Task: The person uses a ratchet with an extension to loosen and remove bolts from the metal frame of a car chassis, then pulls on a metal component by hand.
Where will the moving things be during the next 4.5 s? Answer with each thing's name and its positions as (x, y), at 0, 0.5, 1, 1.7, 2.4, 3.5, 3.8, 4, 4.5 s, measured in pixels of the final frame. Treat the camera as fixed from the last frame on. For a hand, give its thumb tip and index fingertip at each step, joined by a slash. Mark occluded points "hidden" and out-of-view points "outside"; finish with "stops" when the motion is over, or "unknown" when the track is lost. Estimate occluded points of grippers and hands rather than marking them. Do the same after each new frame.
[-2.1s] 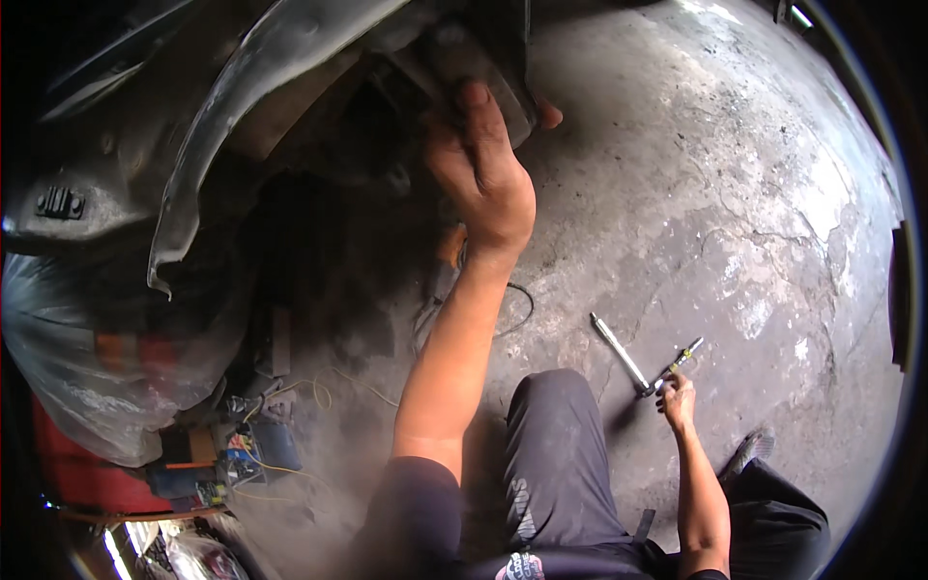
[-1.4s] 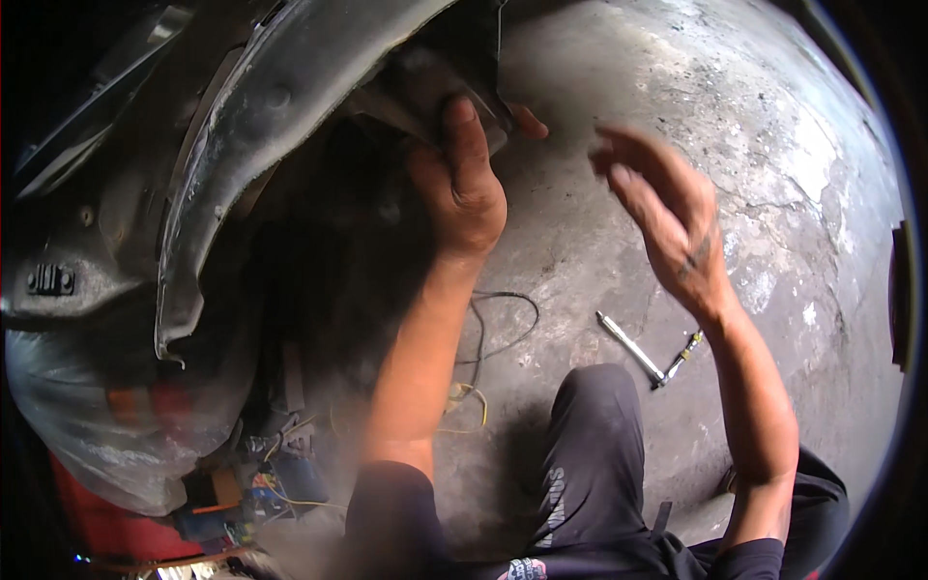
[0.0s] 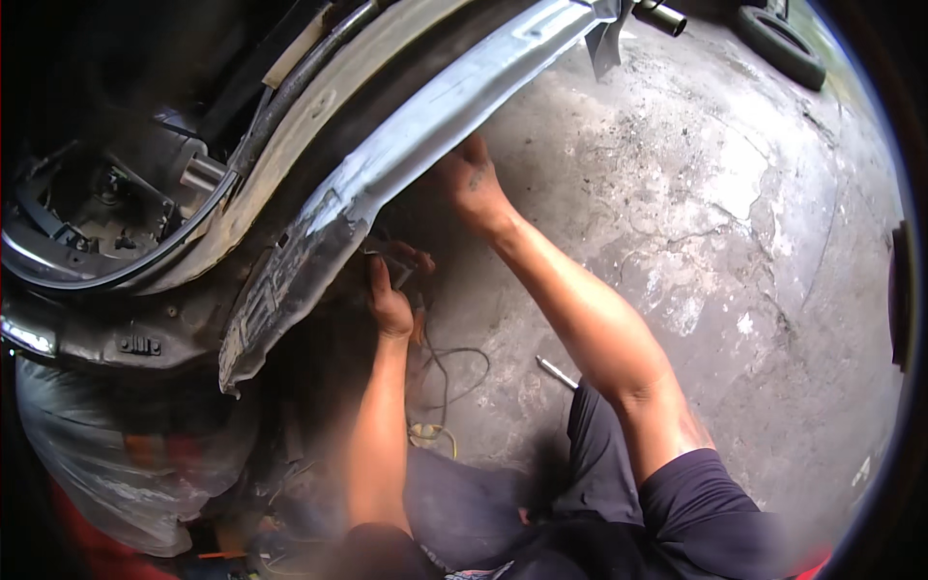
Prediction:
ratchet with extension and yellow-taped handle: (566, 378) (566, 378) (566, 378) (566, 378) (566, 378) (566, 378) (566, 378) (566, 378) (599, 403)
left hand: (372, 260)/(409, 252) (393, 259)/(425, 256) (400, 245)/(411, 232) (377, 254)/(418, 252) (427, 263)/(420, 242) (414, 266)/(409, 242) (405, 245)/(424, 251) (398, 238)/(423, 248) (397, 240)/(418, 243)
right hand: (427, 146)/(415, 130) (465, 162)/(460, 142) (452, 161)/(450, 142) (483, 297)/(481, 280) (399, 300)/(409, 246) (388, 295)/(407, 238) (491, 305)/(503, 277) (539, 340)/(544, 331) (610, 382)/(612, 379)

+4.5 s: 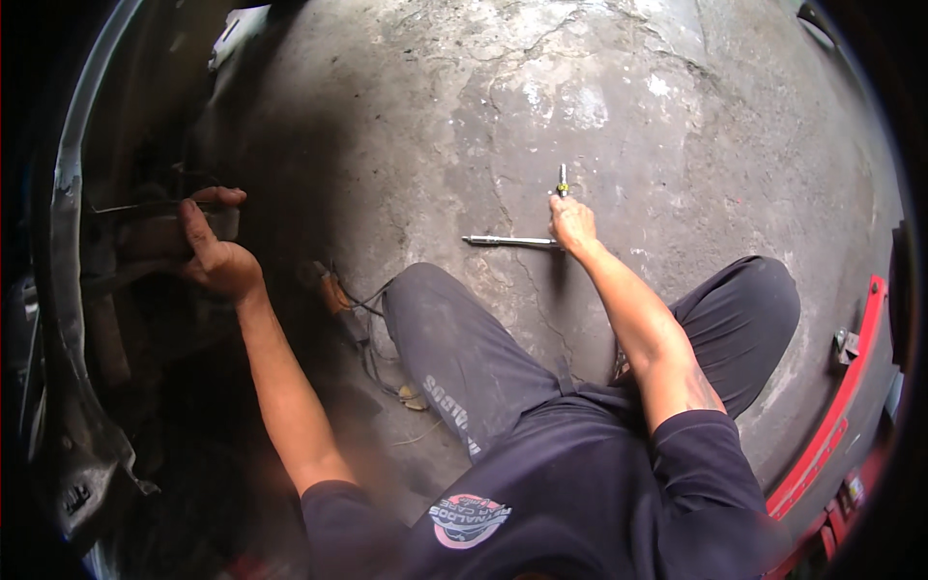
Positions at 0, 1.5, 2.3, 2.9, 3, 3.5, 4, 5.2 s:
ratchet with extension and yellow-taped handle: (557, 242) (641, 302) hidden hidden hidden hidden hidden hidden
left hand: (187, 202)/(217, 191) (356, 293)/(349, 291) unknown
right hand: (557, 218)/(556, 214) (600, 331)/(591, 296) unknown

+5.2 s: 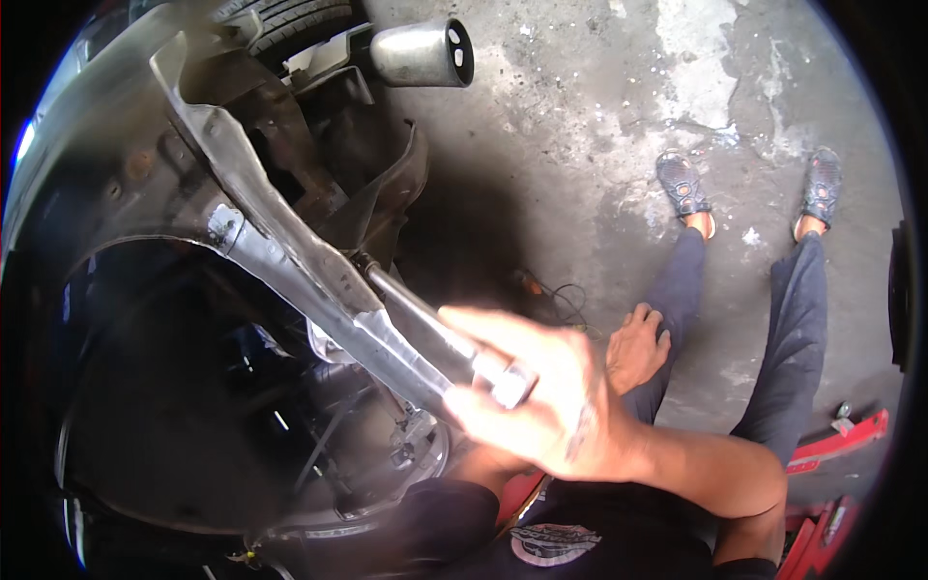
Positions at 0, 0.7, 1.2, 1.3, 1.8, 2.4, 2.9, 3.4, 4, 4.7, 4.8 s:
ratchet with extension and yellow-taped handle: (502, 377) (536, 305) (584, 325) (578, 305) (506, 298) (511, 282) (471, 253) (508, 272) (491, 316) (505, 325) (403, 436)
left hand: (665, 335)/(658, 319) (481, 283)/(516, 252) (454, 283)/(486, 260) (446, 283)/(478, 251) (396, 319)/(420, 245) (412, 297)/(419, 258) (389, 297)/(416, 250) (400, 279)/(409, 242) (394, 294)/(430, 274) (400, 316)/(403, 274) (395, 330)/(404, 285)
right hand: (464, 394)/(452, 324) (520, 326)/(468, 290) (613, 328)/(623, 221) (570, 325)/(589, 188) (561, 323)/(535, 313) (560, 303)/(513, 194) (534, 334)/(477, 346) (557, 311)/(499, 268) (551, 333)/(519, 329) (521, 373)/(451, 284) (508, 391)/(435, 363)

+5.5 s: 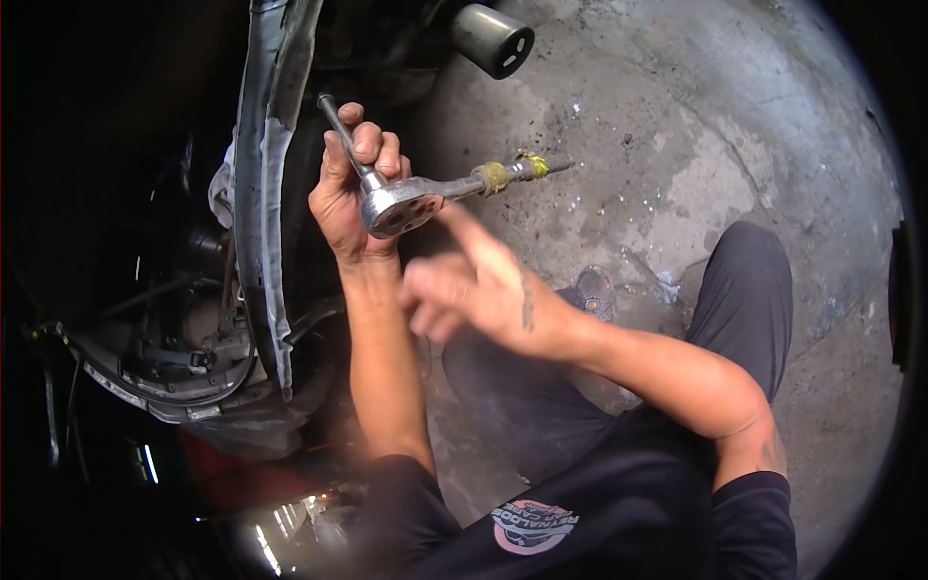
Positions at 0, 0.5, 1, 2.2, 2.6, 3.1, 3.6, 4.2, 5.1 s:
ratchet with extension and yellow-taped handle: (399, 206) (343, 162) (433, 226) (502, 165) (525, 169) (617, 190) outside outside outside
small metal bolt: hidden hidden hidden hidden hidden (370, 114) (418, 206) (430, 203) hidden
left hand: (314, 139)/(349, 111) (299, 142)/(344, 113) (348, 148)/(376, 124) (364, 114)/(346, 103) (368, 120)/(348, 108) (357, 117)/(371, 106) (406, 187)/(416, 177) (437, 195)/(439, 174) unknown
right hand: (420, 267)/(415, 232) (367, 244)/(354, 210) (461, 235)/(460, 203) (483, 183)/(470, 135) (515, 183)/(498, 138) (607, 196)/(593, 164) outside outside unknown

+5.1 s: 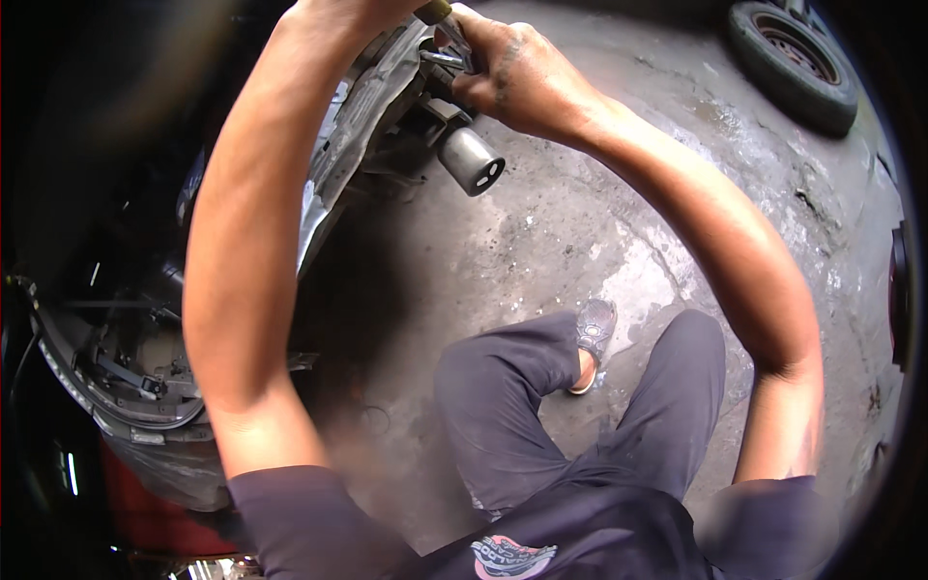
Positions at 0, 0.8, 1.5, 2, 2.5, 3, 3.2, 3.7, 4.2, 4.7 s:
ratchet with extension and yellow-taped handle: (457, 52) (504, 64) (521, 76) (506, 68) (512, 68) (504, 69) (520, 83) (512, 89) (509, 108) (496, 108)
left hand: outside (452, 147)/(457, 137) (455, 51)/(480, 63) (451, 47)/(478, 58) (439, 49)/(468, 53) (438, 58)/(465, 62) (450, 49)/(469, 68) (440, 58)/(472, 61) (438, 61)/(466, 75) (437, 66)/(468, 73)
right hand: (460, 54)/(452, 14) (494, 101)/(494, 71) (523, 40)/(524, 58) (534, 133)/(527, 129) (543, 51)/(501, 85) (485, 149)/(474, 138) (491, 215)/(485, 197) (553, 58)/(508, 87) (504, 153)/(500, 136) (540, 118)/(515, 156)

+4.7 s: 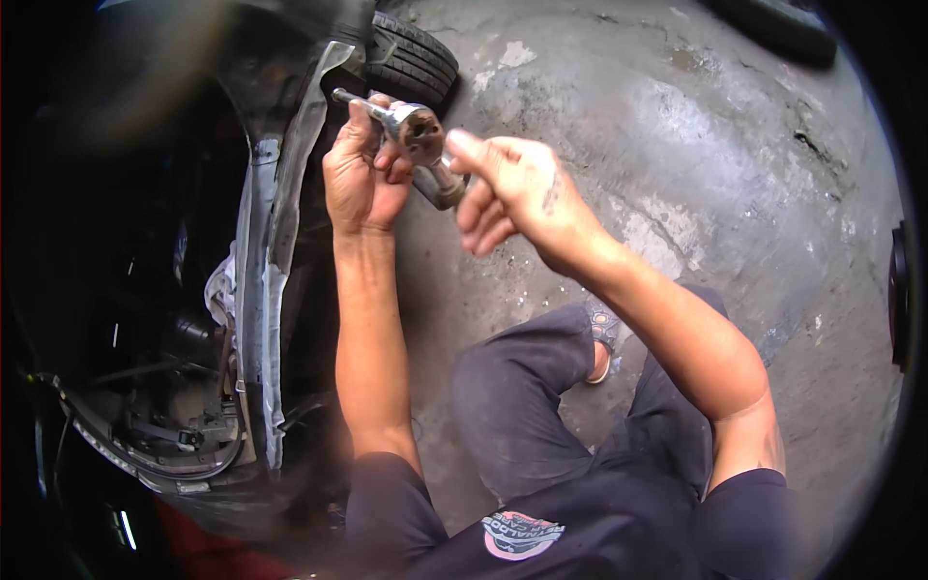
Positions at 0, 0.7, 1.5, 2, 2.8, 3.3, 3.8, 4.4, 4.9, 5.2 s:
ratchet with extension and yellow-taped handle: (416, 133) (354, 105) (413, 99) (401, 102) (476, 278) (465, 287) (460, 286) (465, 282) stops
left hand: (346, 102)/(382, 98) (336, 105)/(367, 90) (365, 95)/(380, 91) (354, 95)/(387, 93) (415, 220)/(437, 223) (414, 222)/(433, 240) (416, 222)/(433, 245) (421, 216)/(438, 240) stops
right hand: (458, 141)/(453, 180) (409, 189)/(408, 180) (384, 70)/(384, 85) (429, 151)/(416, 127) (354, 95)/(355, 91) (345, 96)/(351, 94) (350, 95)/(354, 97) (347, 99)/(353, 94) (344, 99)/(348, 96) (353, 94)/(361, 93)

